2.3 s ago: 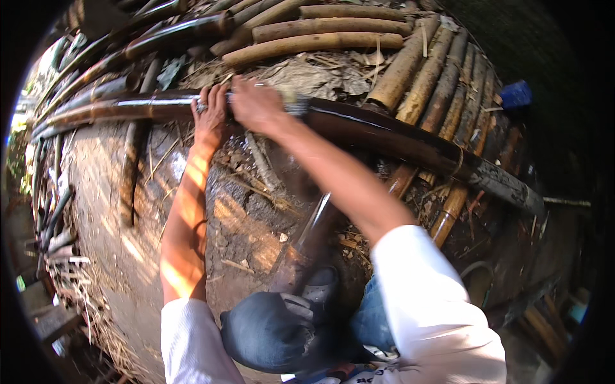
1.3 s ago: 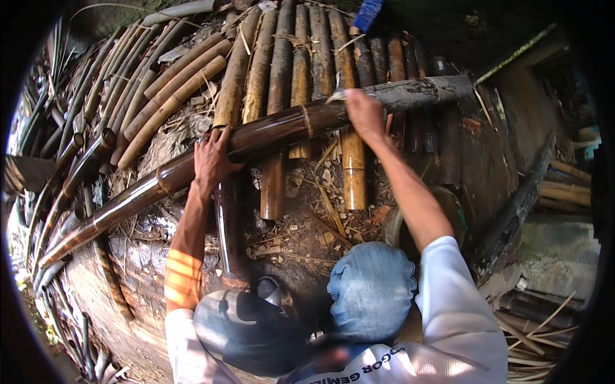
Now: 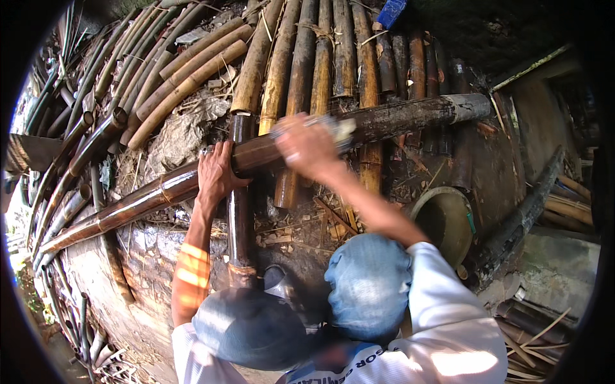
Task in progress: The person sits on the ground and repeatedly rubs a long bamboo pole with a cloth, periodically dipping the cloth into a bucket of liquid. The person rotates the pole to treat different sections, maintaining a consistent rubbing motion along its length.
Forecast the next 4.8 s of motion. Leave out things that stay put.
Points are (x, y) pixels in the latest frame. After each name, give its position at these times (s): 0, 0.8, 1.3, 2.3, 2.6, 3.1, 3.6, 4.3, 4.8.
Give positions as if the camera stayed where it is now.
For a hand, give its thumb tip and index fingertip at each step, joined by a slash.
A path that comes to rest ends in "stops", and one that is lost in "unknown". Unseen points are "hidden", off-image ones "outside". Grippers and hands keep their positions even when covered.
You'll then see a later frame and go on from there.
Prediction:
long dark bamboo pole: (259, 152) (280, 160) (282, 161) (254, 187) (271, 171) (264, 174) (267, 172) (266, 159) (270, 165)
pale scrubbing cloth: (336, 130) (433, 126) (428, 130) (331, 169) (450, 136) (443, 125) (392, 136) (422, 114) (432, 112)
left hand: (244, 180)/(230, 142) (224, 199)/(210, 161) (208, 208)/(195, 172) (211, 221)/(196, 181) (209, 209)/(197, 173) (204, 214)/(189, 184) (201, 219)/(187, 183) (200, 212)/(187, 179) (204, 219)/(191, 183)
right hand: (287, 138)/(290, 129) (398, 113)/(398, 107) (394, 120)/(395, 116) (289, 185)/(287, 163) (422, 119)/(425, 109) (411, 106)/(416, 103) (353, 134)/(353, 121) (390, 104)/(390, 94) (402, 92)/(406, 86)

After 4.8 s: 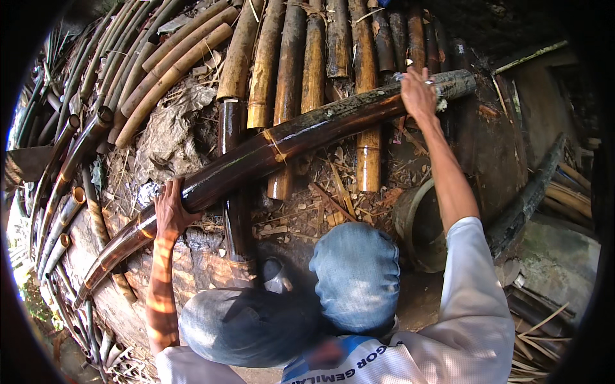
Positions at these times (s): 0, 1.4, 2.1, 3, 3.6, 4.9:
long dark bamboo pole: (261, 153) (263, 165) (267, 164) (268, 170) (271, 175) hidden
pale scrubbing cloth: (434, 94) (363, 122) (439, 105) (393, 119) (436, 114) (316, 161)
left hand: (196, 214)/(180, 178) (196, 225)/(178, 191) (198, 224)/(178, 196) (205, 235)/(178, 199) (206, 237)/(181, 211) unknown
right hand: (402, 73)/(406, 66) (321, 126)/(322, 110) (407, 85)/(409, 74) (352, 115)/(350, 103) (404, 92)/(400, 84) (280, 176)/(276, 158)

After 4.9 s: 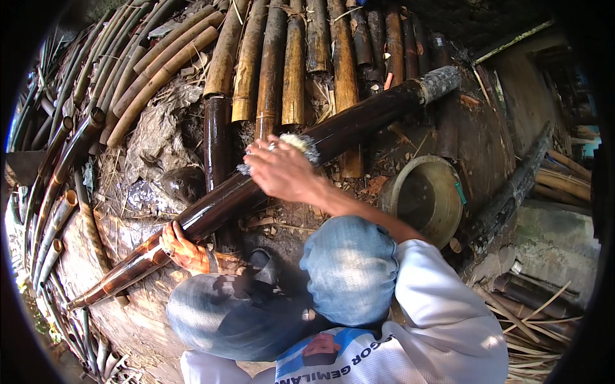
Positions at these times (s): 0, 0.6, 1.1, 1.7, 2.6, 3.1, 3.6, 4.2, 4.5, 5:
long dark bamboo pole: hidden hidden hidden (264, 160) (257, 151) (267, 140) (258, 125) (273, 146) (271, 149) (264, 145)
pale scrubbing cloth: (297, 147) (341, 133) (387, 114) (413, 91) (433, 80) (368, 104) (392, 80) (450, 108) (436, 110) (440, 93)
right hand: (262, 162)/(259, 147) (303, 145)/(299, 133) (366, 95)/(369, 79) (399, 76)/(402, 62) (404, 73)/(406, 65) (333, 97)/(333, 97) (354, 68)/(353, 70) (409, 92)/(407, 89) (401, 93)/(399, 86) (410, 81)/(409, 75)

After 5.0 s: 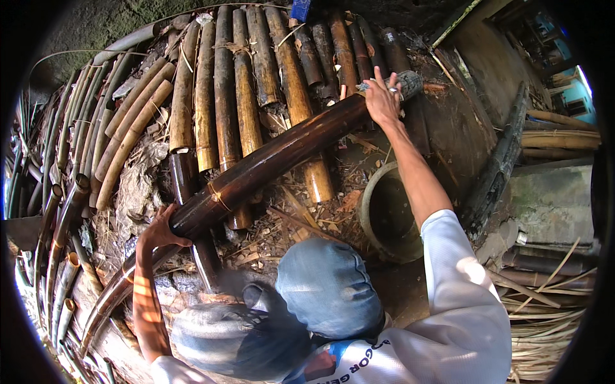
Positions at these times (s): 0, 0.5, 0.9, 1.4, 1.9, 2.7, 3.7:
long dark bamboo pole: (235, 186) (214, 182) (222, 171) (224, 173) (211, 176) (220, 165) (209, 178)
pale scrubbing cloth: (394, 92) (308, 108) (316, 105) (328, 109) (266, 139) (342, 78) (316, 103)
left hand: (188, 248)/(175, 204) (184, 239)/(154, 204) (175, 231)/(155, 198) (174, 236)/(153, 204) (172, 236)/(156, 201) (171, 237)/(153, 203) (182, 234)/(159, 204)
right hand: (360, 90)/(359, 83) (255, 117)/(266, 129) (275, 112)/(279, 108) (289, 109)/(288, 97) (231, 149)/(229, 135) (308, 70)/(309, 65) (274, 110)/(274, 110)

